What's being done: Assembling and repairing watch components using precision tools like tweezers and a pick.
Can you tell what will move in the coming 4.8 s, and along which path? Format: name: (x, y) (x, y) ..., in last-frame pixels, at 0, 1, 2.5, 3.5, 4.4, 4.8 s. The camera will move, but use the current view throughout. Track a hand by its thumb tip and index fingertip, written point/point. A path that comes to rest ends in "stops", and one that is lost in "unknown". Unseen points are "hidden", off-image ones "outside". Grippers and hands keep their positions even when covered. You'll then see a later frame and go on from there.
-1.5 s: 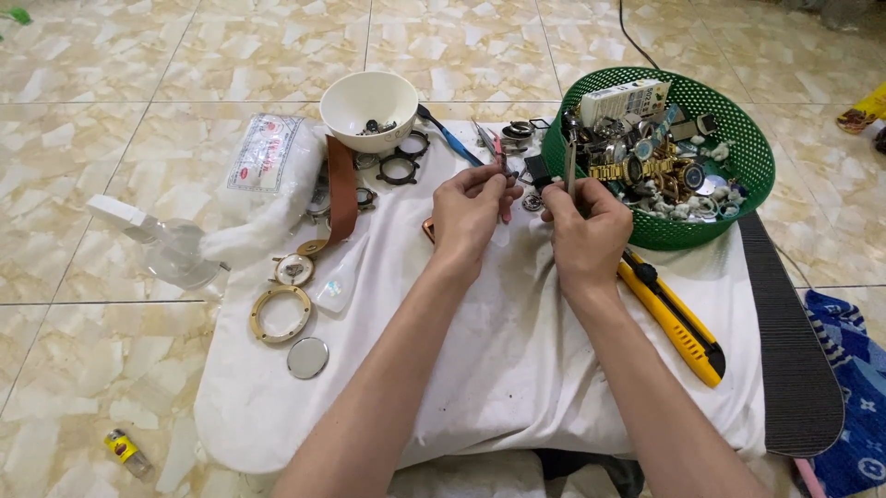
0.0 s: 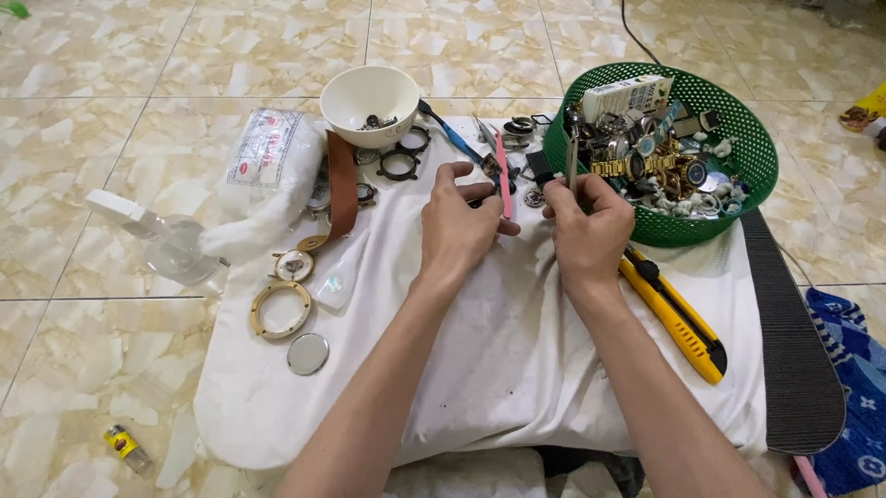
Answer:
silver metal tweezers: (572, 163) (572, 164) (545, 178) (549, 181) (527, 192) (526, 190)
left hand: (490, 205)/(468, 173) (498, 196)/(500, 172) (512, 199)/(517, 185) (494, 187)/(499, 189) (475, 189)/(475, 190) (475, 190)/(475, 191)
right hand: (553, 190)/(546, 196) (552, 190)/(545, 197) (530, 191)/(522, 206) (529, 196)/(524, 197) (516, 200)/(514, 193) (516, 198)/(513, 194)

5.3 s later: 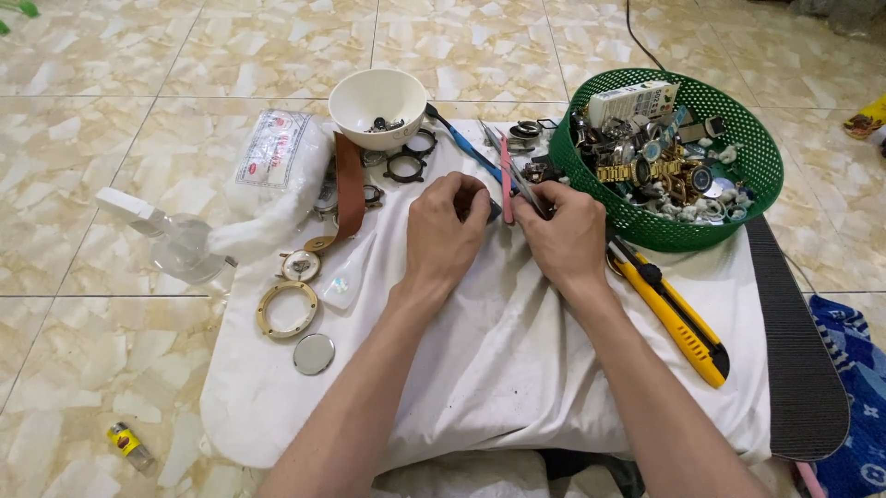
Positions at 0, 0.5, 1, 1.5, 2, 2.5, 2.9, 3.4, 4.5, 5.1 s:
silver metal tweezers: (530, 195) (535, 191) (532, 190) (537, 189) (533, 192) (515, 211) (512, 218) (494, 228) (521, 206) (521, 205)
square rose-gold watch case: hidden hidden hidden hidden (455, 222) (473, 236) stops
left hand: (481, 194)/(480, 194) (482, 195)/(481, 195) (481, 194)/(480, 194) (479, 192)/(481, 193) (430, 181)/(434, 181) (432, 179)/(437, 183) (436, 183)/(441, 187) (444, 186)/(447, 190) (455, 228)/(457, 225) (433, 225)/(450, 219)
right hand: (528, 198)/(521, 197) (529, 195)/(523, 198) (528, 201)/(525, 187) (529, 202)/(524, 199) (529, 204)/(524, 202) (512, 232)/(509, 225) (509, 234)/(506, 228) (497, 243)/(490, 227) (514, 218)/(509, 215) (518, 216)/(509, 213)

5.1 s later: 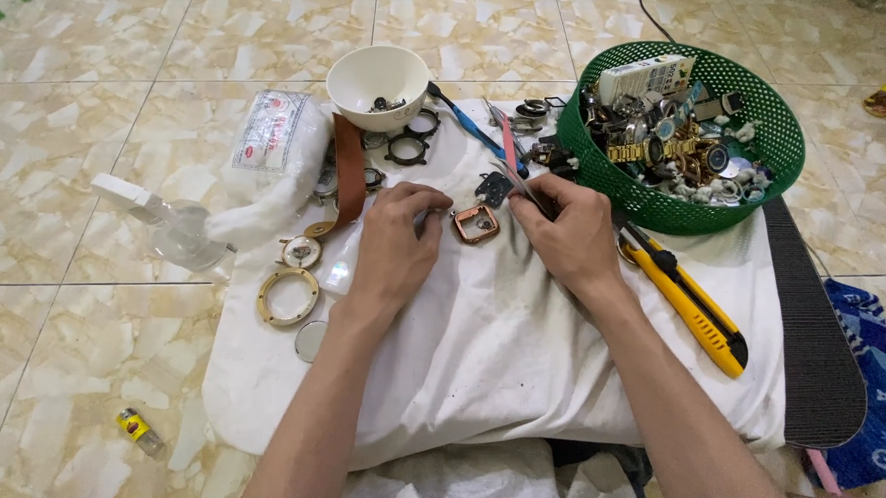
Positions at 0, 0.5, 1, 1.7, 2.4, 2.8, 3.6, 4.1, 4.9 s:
silver metal tweezers: (526, 191) (524, 195) (502, 204) (518, 193) (500, 210) (500, 209) (602, 190) (552, 214) (523, 232)
yellow and black utility knife: (685, 297) (685, 297) (685, 297) (685, 297) (685, 297) (685, 297) (685, 297) (685, 297) (712, 316)
square rose-gold watch case: (475, 224) (475, 224) (481, 221) (475, 208) (466, 200) (463, 201) (464, 200) (505, 218) (474, 218)
left hand: (435, 212)/(452, 206) (446, 214)/(454, 212) (481, 225)/(473, 219) (473, 218)/(463, 219) (469, 220)/(456, 219) (467, 221)/(454, 221) (474, 205)/(459, 206) (518, 205)/(513, 212) (484, 203)/(480, 205)
right hand: (523, 202)/(513, 199) (515, 211)/(514, 205) (492, 219)/(502, 215) (500, 205)/(502, 201) (492, 237)/(495, 220) (493, 236)/(498, 222) (580, 196)/(582, 191) (528, 221)/(530, 208) (620, 249)/(632, 218)

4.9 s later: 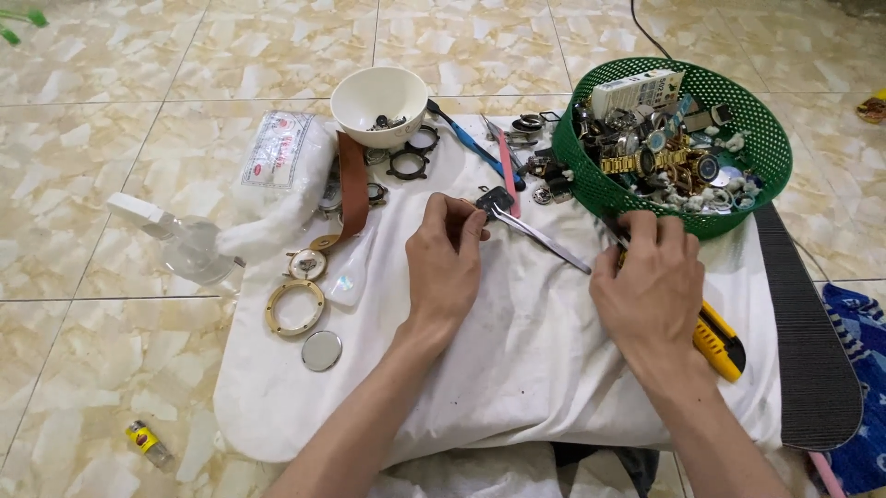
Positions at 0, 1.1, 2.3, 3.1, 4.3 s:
yellow and black utility knife: (700, 318) (583, 273) (616, 272) stops
left hand: (480, 211)/(476, 213) (485, 212)/(485, 215) (483, 210)/(481, 212) (506, 214)/(501, 220) (497, 212)/(487, 218)
right hand: (613, 254)/(625, 225) (516, 243)/(525, 215) (544, 224)/(546, 215) (541, 226)/(540, 221) (538, 230)/(535, 223)

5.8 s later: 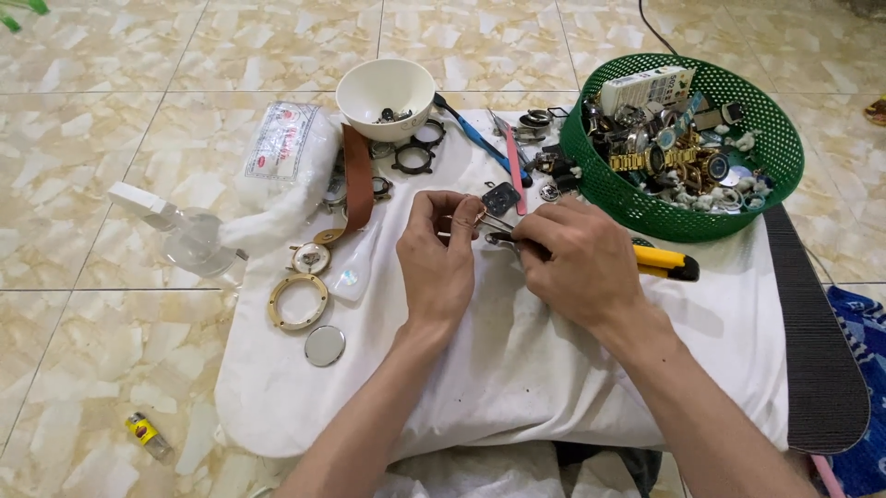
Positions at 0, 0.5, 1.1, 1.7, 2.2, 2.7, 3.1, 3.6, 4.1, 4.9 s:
yellow and black utility knife: (640, 257) (642, 250) (629, 281) (639, 291) (647, 299) (599, 222) (641, 256) (675, 271) (684, 273) hidden
thin dark pick tool: hidden hidden hidden hidden hidden hidden hidden hidden (539, 160) (531, 204)
left hand: (472, 194)/(468, 205) (474, 194)/(470, 205) (474, 195)/(469, 204) (474, 194)/(471, 205) (475, 195)/(472, 206) (476, 194)/(478, 207) (494, 206)/(487, 207) (500, 218)/(493, 212) (497, 215)/(500, 210) (499, 225)/(507, 209)
right hand: (525, 236)/(516, 240) (529, 226)/(518, 232) (508, 250)/(509, 260) (519, 248)/(519, 257) (515, 253)/(518, 260) (578, 216)/(569, 214) (584, 213)/(570, 210) (558, 231)/(548, 198) (544, 177)/(551, 175) (532, 213)/(513, 200)

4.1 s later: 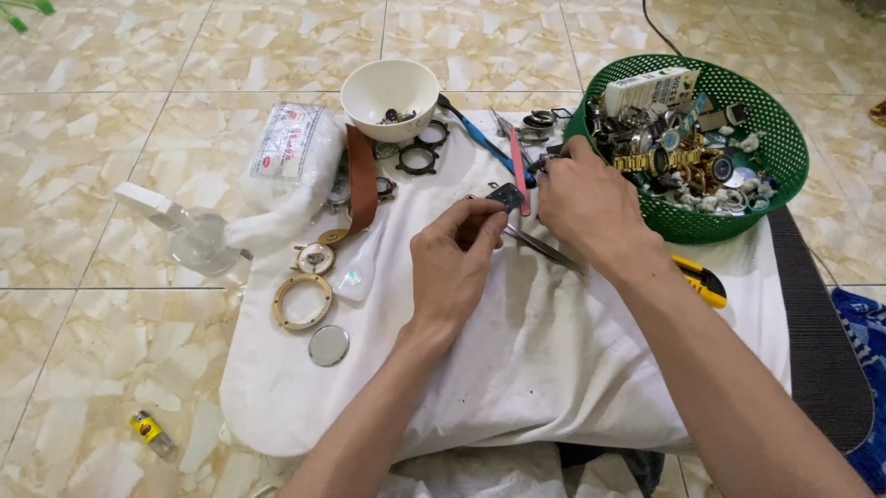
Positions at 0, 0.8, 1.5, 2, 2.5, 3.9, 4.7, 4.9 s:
square rose-gold watch case: (482, 225) (478, 214) (475, 212) (486, 215) (481, 213) (486, 217) (520, 207) (518, 208)
thin dark pick tool: (543, 162) (535, 205) (559, 218) (550, 220) (557, 215) (553, 205) (576, 199) (565, 200)
left hand: (501, 217)/(504, 212) (503, 227)/(511, 210) (504, 224)/(505, 206) (502, 215)/(502, 198) (505, 213)/(493, 192) (503, 213)/(503, 200) (548, 199)/(543, 192) (532, 193)/(537, 193)
right hand: (547, 179)/(554, 177) (536, 215)/(516, 201) (566, 237)/(561, 224) (559, 221)/(539, 212) (558, 217)/(539, 208) (574, 207)/(560, 217) (594, 206)/(576, 207) (585, 202)/(564, 206)

